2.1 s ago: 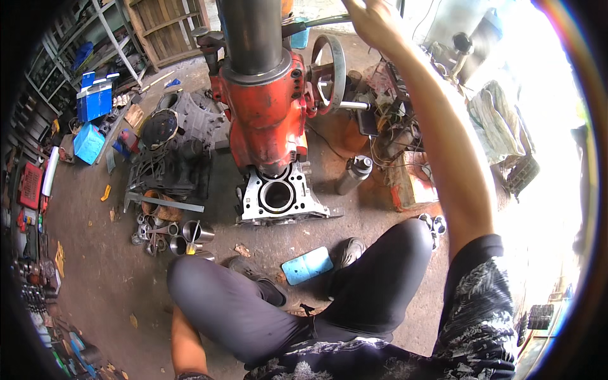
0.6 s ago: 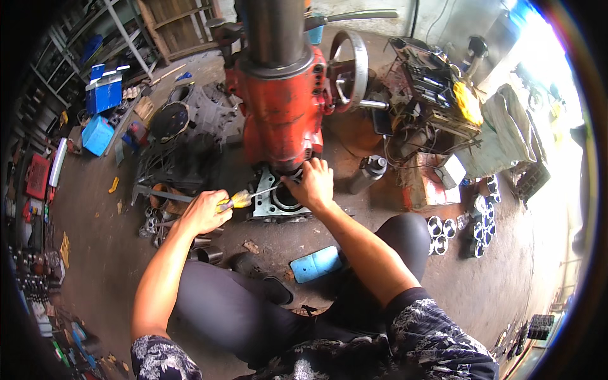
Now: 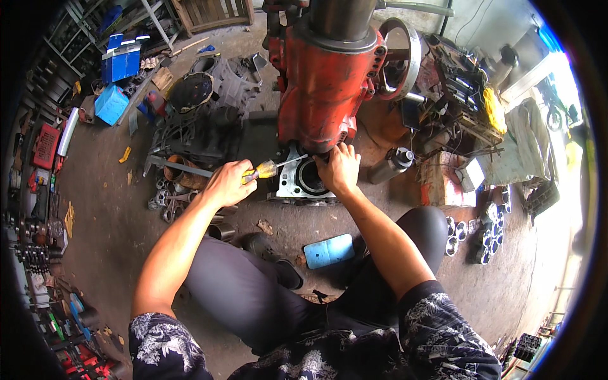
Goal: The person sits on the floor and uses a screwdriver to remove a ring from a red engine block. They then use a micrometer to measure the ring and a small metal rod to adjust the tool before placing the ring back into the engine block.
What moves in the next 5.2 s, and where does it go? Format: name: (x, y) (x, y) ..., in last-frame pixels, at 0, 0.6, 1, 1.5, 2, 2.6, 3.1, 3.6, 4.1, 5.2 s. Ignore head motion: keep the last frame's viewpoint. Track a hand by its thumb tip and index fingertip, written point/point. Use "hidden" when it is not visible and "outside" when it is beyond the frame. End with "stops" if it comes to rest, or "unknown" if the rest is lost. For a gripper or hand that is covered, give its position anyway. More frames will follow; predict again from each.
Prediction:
yellow-handled screwdriver: (266, 170) (266, 166) (265, 167) (267, 170) (272, 167) (274, 171) (231, 183) (206, 219) (210, 218) (209, 215)
small cylindrical metal cutter bit: hidden hidden hidden hidden hidden hidden hidden hidden (329, 170) (369, 200)
left hand: (253, 183)/(247, 173) (256, 180)/(248, 167) (258, 182)/(250, 166) (265, 179)/(255, 175) (271, 178)/(257, 173) (267, 171)/(262, 188) (226, 197)/(225, 203) (204, 229)/(194, 226) (202, 224)/(192, 221) (178, 232)/(168, 229)
right hand: (316, 159)/(331, 153) (320, 157)/(327, 157) (320, 160)/(326, 157) (320, 158)/(324, 152) (323, 158)/(325, 154) (326, 159)/(324, 151) (324, 162)/(324, 153) (316, 165)/(326, 156) (328, 180)/(337, 173) (372, 203)/(364, 192)

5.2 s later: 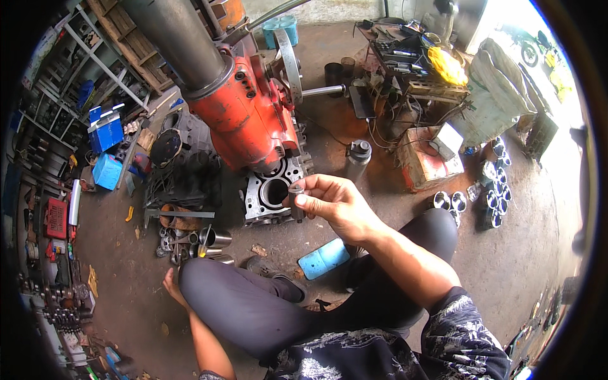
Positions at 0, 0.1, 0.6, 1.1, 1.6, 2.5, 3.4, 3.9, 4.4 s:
small cylindrical metal cutter bit: (296, 200) (295, 204) (279, 250) (319, 265) (308, 250) hidden (152, 249) hidden hidden
left hand: (180, 268)/(172, 268) (161, 270)/(160, 270) (297, 263)/(276, 235) (327, 271)/(324, 261) (314, 255)/(317, 248) (162, 186)/(158, 182) (142, 248)/(157, 247) (201, 270)/(192, 261) (210, 248)/(201, 240)
right hand: (297, 202)/(293, 194) (296, 208)/(289, 196) (292, 265)/(280, 242) (406, 238)/(412, 209) (453, 225)/(445, 238) (437, 227)/(438, 241) (450, 166)/(456, 159) (412, 53)/(414, 63) (399, 49)/(412, 63)

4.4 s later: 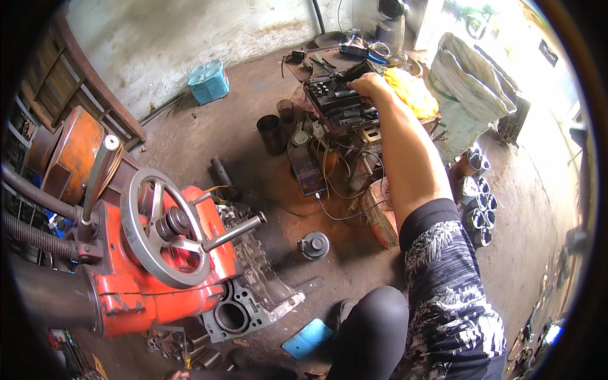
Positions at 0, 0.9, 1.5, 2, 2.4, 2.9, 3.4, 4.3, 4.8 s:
small cylindrical metal cutter bit: hidden hidden outside (184, 360) (212, 344) (230, 338) (229, 340) (216, 374) (203, 366)
micrometer: hidden (359, 80) (358, 108) outside (246, 354) (251, 342) (251, 344) outside outside
left hand: (189, 379)/(179, 372) (197, 378)/(187, 370) outside/(187, 379) (194, 366)/(187, 349) (220, 348)/(210, 340) (239, 341)/(228, 334) (238, 343)/(225, 339) outside/(222, 353) (192, 379)/(211, 345)
right hand: (343, 83)/(363, 97) (356, 75)/(360, 80) (342, 100)/(348, 76) outside/(271, 372) (236, 369)/(245, 365) (244, 360)/(253, 355) (243, 362)/(256, 355) outside (426, 261)/(430, 263)

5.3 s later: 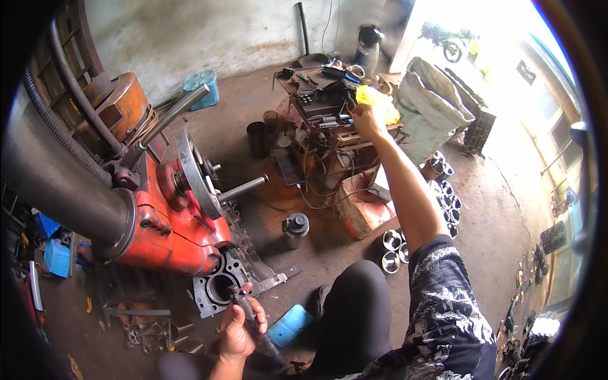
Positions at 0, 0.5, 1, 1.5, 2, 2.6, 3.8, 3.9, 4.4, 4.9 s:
small cylindrical metal cutter bit: (240, 299) (246, 295) (245, 293) (229, 305) (159, 312) (157, 307) (151, 314) stops
micrometer: (257, 330) (260, 322) (260, 320) (250, 335) (196, 336) (189, 329) (186, 339) stops
small thin metal rod: hidden hidden hidden (384, 93) (225, 328) (225, 332) hidden hidden (225, 335) (226, 346)
left hand: (232, 307)/(246, 286) (243, 301)/(253, 285) (242, 300)/(253, 281) (219, 315)/(236, 290) (149, 320)/(160, 290) (146, 316)/(157, 287) (137, 323)/(149, 293) stops
right hand: (354, 116)/(353, 113) (339, 111)/(341, 117) (343, 102)/(343, 104) (397, 75)/(385, 67) (226, 340)/(230, 335) (231, 347)/(232, 351) (239, 356)/(240, 367) (239, 357)/(242, 369) (240, 343)/(233, 346) (239, 357)/(241, 368)

